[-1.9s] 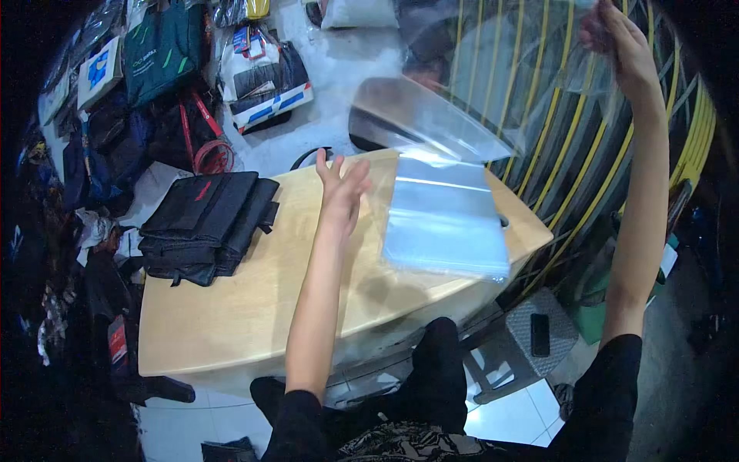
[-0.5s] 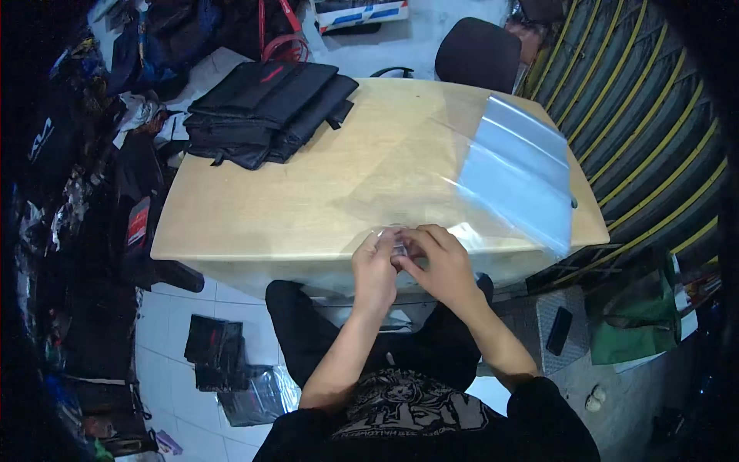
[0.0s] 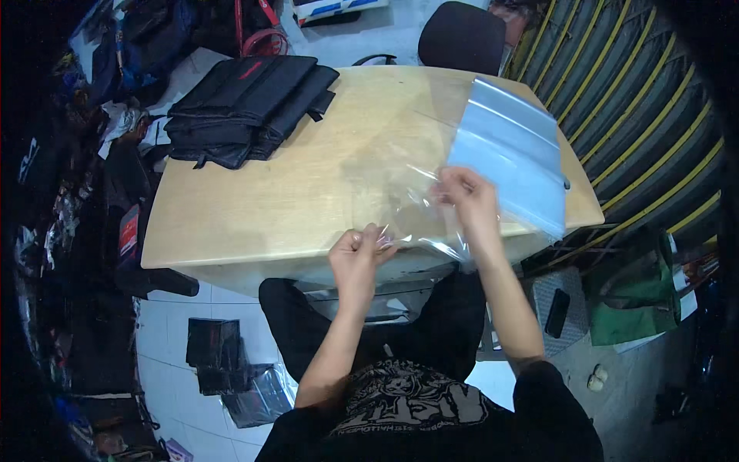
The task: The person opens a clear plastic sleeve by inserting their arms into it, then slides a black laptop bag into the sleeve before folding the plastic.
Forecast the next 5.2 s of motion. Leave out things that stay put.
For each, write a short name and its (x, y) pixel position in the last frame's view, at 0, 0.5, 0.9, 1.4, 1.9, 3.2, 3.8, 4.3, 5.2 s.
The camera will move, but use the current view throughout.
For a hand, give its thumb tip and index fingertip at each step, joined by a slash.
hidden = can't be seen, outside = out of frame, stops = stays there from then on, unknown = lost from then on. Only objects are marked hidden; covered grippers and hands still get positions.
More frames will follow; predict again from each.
clear plastic sleeve: (410, 191) (396, 203) (401, 205) (383, 159) (356, 120) (401, 146) (387, 160) (376, 179) (392, 182)
left hand: (373, 225)/(378, 238) (439, 224)/(438, 217) (409, 122)/(376, 103) (419, 67)/(342, 62) (376, 34)/(360, 50) (361, 35)/(325, 25) (356, 80)/(315, 74) (318, 76)/(316, 74) (401, 130)/(391, 117)
right hand: (446, 174)/(439, 173) (442, 203)/(439, 196) (457, 328)/(451, 318) (403, 249)/(403, 228) (390, 205)/(401, 158) (503, 76)/(483, 62) (469, 60)/(453, 54) (409, 76)/(431, 76) (402, 78)/(417, 73)

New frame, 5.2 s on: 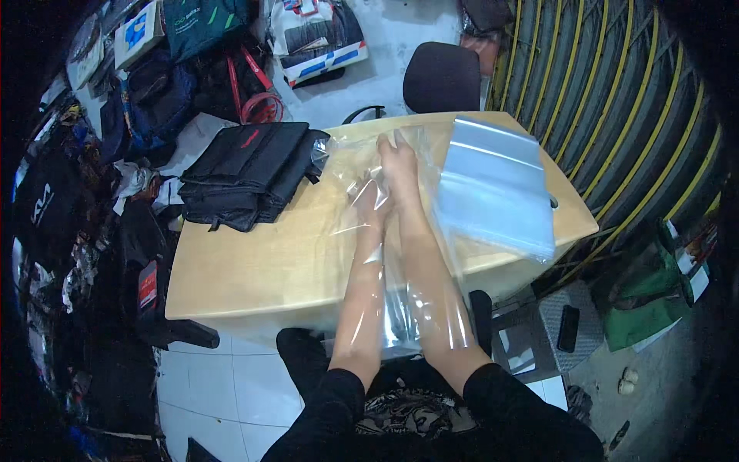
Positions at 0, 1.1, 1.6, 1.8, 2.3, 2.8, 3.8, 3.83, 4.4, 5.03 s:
clear plastic sleeve: (390, 231) (388, 209) (389, 212) (382, 221) (388, 221) (370, 196) (362, 199) stops
black ViewSonic laptop bag: (242, 156) (242, 156) (242, 156) (242, 156) (242, 156) (242, 156) (242, 236) (242, 241) (250, 249) (201, 257)
left hand: (391, 182)/(382, 171) (381, 177)/(381, 170) (408, 205)/(406, 194) (402, 212)/(394, 197) (387, 250)/(377, 231) (370, 294)/(380, 274) (242, 324)/(230, 307) (240, 329)/(228, 312) (196, 258)/(202, 270) (159, 286)/(156, 275)
right hand: (384, 136)/(398, 128) (389, 157)/(395, 143) (386, 151)/(393, 144) (393, 180)/(396, 169) (401, 274)/(393, 242) (405, 270)/(388, 245) (274, 189)/(290, 171) (270, 194)/(288, 176) (255, 209)/(276, 194) (214, 223)/(215, 209)

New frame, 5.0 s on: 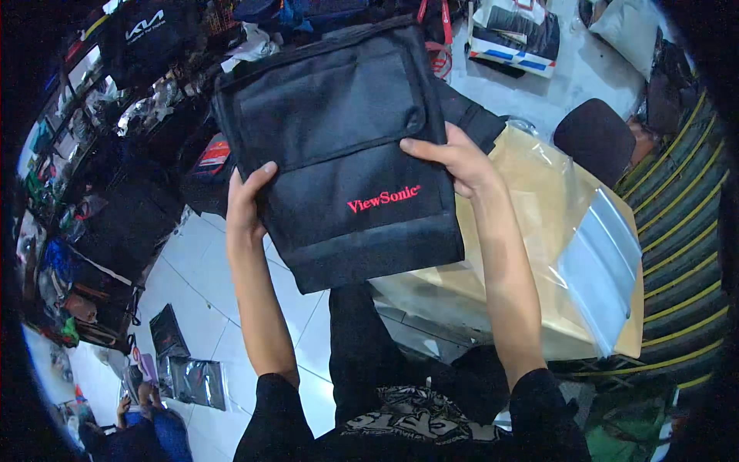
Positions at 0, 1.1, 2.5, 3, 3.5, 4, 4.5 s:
clear plastic sleeve: (531, 208) (531, 208) (534, 225) (542, 214) (549, 214) (541, 223) (545, 224)
black ViewSonic laptop bag: (341, 162) (604, 302) (495, 369) (517, 341) (526, 331) (492, 385) (492, 338)
left hand: (274, 165)/(269, 150) (516, 280)/(524, 256) (505, 247)/(509, 243) (515, 241)/(521, 237) (524, 247)/(530, 241) (528, 259)/(533, 254) (524, 268)/(530, 265)
right hand: (404, 143)/(398, 127) (634, 318)/(640, 292) (518, 405)/(531, 354) (534, 394)/(563, 337) (536, 382)/(566, 332) (531, 413)/(541, 362) (525, 361)/(517, 316)

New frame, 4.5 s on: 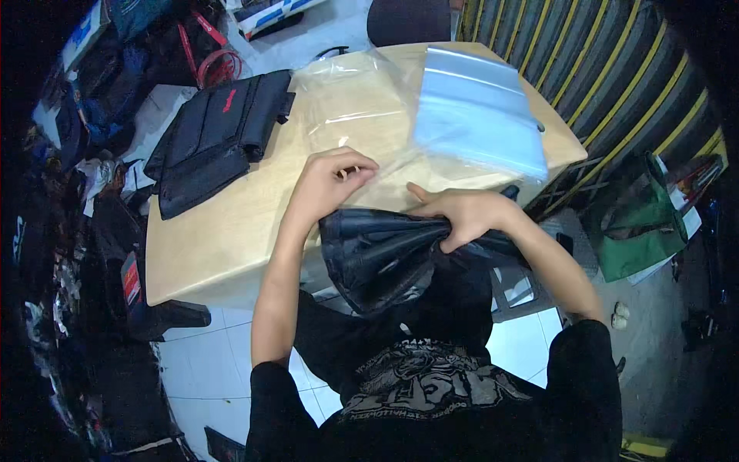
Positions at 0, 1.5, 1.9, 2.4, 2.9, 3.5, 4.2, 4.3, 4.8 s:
clear plastic sleeve: (356, 121) (356, 110) (352, 109) (354, 117) (345, 108) (351, 102) (358, 101) (358, 101) (392, 110)
black ViewSonic laptop bag: (398, 254) (461, 213) (474, 221) (466, 227) (423, 221) (417, 208) (425, 217) (425, 218) (412, 152)
left hand: (366, 174)/(372, 166) (393, 152)/(396, 143) (388, 158)/(393, 143) (404, 186)/(415, 170) (375, 175)/(381, 164) (398, 172)/(409, 140) (418, 147)/(424, 130) (426, 147)/(435, 129) (472, 148)/(479, 134)
right hand: (450, 250)/(405, 217) (468, 228)/(474, 183) (470, 220)/(479, 201) (442, 202)/(463, 179) (436, 169)/(436, 161) (442, 146)/(438, 157) (486, 293)/(458, 271) (476, 300)/(461, 275) (450, 207)/(445, 188)

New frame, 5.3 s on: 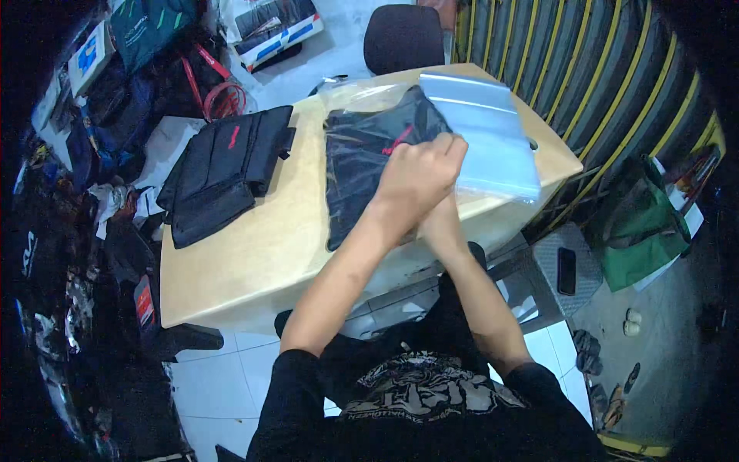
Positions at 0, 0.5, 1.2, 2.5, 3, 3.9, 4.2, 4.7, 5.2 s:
clear plastic sleeve: (383, 156) (403, 149) (391, 155) (393, 158) (389, 155) (361, 288) (166, 382) (204, 429) (257, 429)
black ViewSonic laptop bag: (379, 162) (398, 140) (388, 142) (391, 147) (389, 147) (348, 253) (200, 381) (211, 423) (263, 425)
left hand: (455, 157)/(456, 148) (475, 161)/(472, 149) (453, 202)/(459, 186) (335, 205)/(337, 218) (340, 209)/(345, 217) (230, 386)/(210, 321) (77, 413)/(55, 369) (162, 460)/(160, 450) (259, 455)/(264, 457)
right hand: (407, 185)/(409, 177) (400, 179)/(409, 152) (399, 181)/(406, 161) (472, 178)/(471, 190) (470, 182)/(468, 188) (520, 235)/(511, 198) (167, 142)/(175, 98) (303, 173)/(298, 170) (423, 190)/(418, 183)

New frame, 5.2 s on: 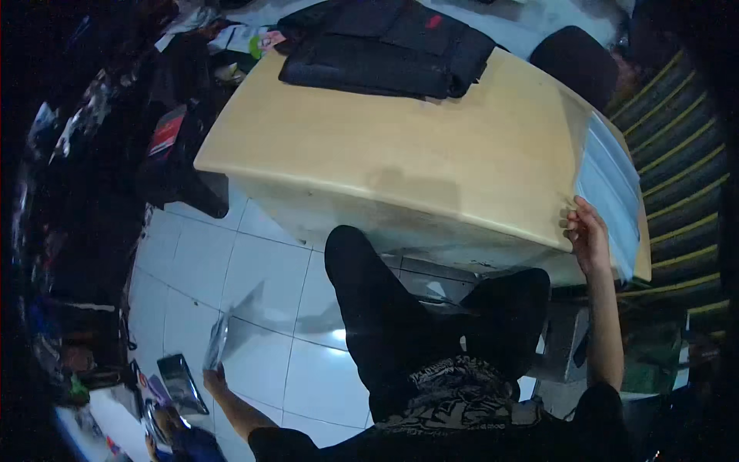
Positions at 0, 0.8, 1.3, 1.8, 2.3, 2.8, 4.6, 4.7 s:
clear plastic sleeve: (222, 335) (277, 367) (277, 367) hidden hidden hidden hidden hidden
black ViewSonic laptop bag: (229, 330) (259, 362) (259, 362) hidden hidden hidden hidden hidden
clear plastic sleeve: (610, 191) (610, 191) (591, 182) (588, 185) (592, 187) (590, 188) (676, 154) (676, 163)
left hand: (205, 360)/(209, 364) (236, 350)/(233, 347) (306, 262)/(311, 244) (581, 200)/(581, 183) (609, 185)/(617, 177) (608, 185)/(626, 173) (623, 172)/(623, 154) (616, 169)/(612, 153)
right hand: (581, 208)/(573, 198) (609, 223)/(612, 217) (604, 213)/(603, 212) (618, 207)/(618, 204) (621, 200)/(622, 198) (612, 204)/(617, 208) unknown

